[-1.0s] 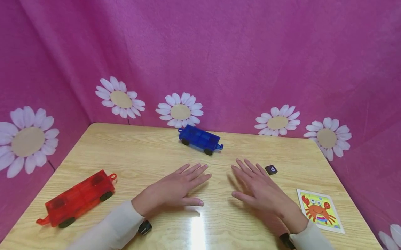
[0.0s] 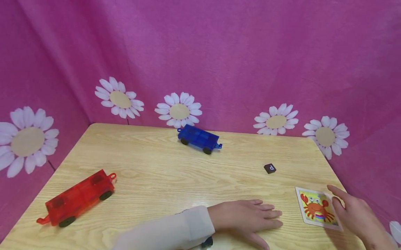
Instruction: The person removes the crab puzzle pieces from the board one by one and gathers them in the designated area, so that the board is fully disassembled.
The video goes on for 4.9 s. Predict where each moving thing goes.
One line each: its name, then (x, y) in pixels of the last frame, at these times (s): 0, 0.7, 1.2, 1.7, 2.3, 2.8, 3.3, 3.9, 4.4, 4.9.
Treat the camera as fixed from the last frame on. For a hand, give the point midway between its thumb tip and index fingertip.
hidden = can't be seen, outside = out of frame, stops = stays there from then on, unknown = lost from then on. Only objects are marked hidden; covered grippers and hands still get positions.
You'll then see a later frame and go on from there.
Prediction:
white crab puzzle board: (318, 209) (318, 209) (318, 209) (303, 206) (266, 202) (228, 195) (195, 188) (190, 187) stops
left hand: (276, 232) (305, 240) (305, 238) (289, 235) (249, 227) (214, 221) (185, 214) (181, 215) (182, 214) (201, 211)
right hand: (326, 188) (333, 196) (331, 195) (316, 194) (276, 189) (239, 182) (209, 176) (204, 174) (203, 172) (191, 167)

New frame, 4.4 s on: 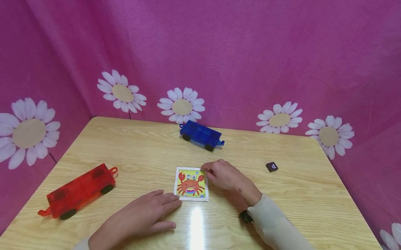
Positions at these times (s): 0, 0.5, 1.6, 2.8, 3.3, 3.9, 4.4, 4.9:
puzzle piece with open red claw: (182, 175) (182, 175) (182, 175) (182, 174) (183, 174) (183, 173) (183, 171) (219, 170)
left hand: (183, 210) (202, 208) (206, 206) (205, 206) unknown
right hand: (205, 169) (193, 163) (190, 165) (186, 166) (186, 166) (187, 166) (187, 163) (221, 162)

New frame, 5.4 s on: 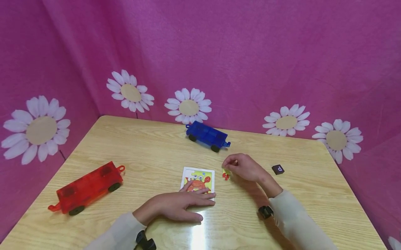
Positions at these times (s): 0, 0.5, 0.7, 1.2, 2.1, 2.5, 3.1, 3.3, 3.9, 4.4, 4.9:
puzzle piece with crab eyes: (199, 175) (199, 175) (198, 176) (198, 175) (200, 172) (220, 170) (248, 177) (249, 177) stops
right hand: (225, 165) (199, 170) (198, 170) (198, 169) (202, 164) (221, 163) (246, 169) (247, 170) (243, 168) (221, 170) (210, 174)

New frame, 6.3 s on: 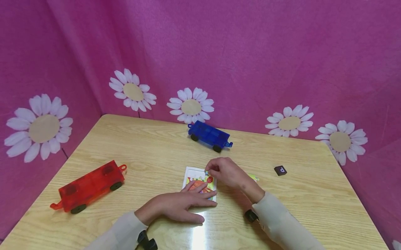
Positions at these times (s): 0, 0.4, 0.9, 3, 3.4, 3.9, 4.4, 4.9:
puzzle piece with claw and blue star: (210, 178) (210, 178) (210, 176) (270, 182) stops
right hand: (210, 170) (210, 170) (208, 167) (266, 172) (254, 170) (222, 171) (199, 174) (197, 177)

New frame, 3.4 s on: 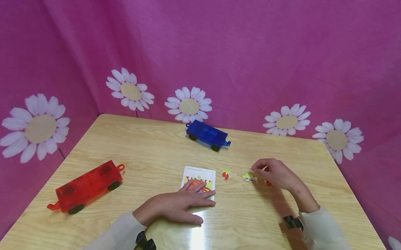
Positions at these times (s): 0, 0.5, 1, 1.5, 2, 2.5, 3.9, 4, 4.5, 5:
right hand: (252, 169) (220, 170) (198, 173) (195, 176) (196, 175) (196, 176) (197, 174) (197, 174) (192, 176) (192, 177)

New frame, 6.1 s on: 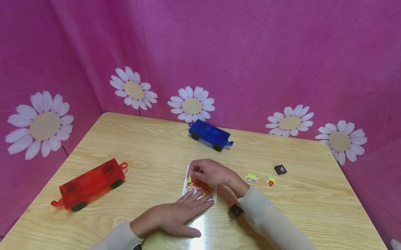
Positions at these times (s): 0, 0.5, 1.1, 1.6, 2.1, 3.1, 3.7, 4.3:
yellow puzzle piece with crab legs: (192, 181) (193, 178) (229, 180) (230, 187) (231, 188) (231, 192) stops
right hand: (194, 173) (194, 170) (228, 173) (230, 180) (229, 178) (205, 177) (205, 178) (204, 176)

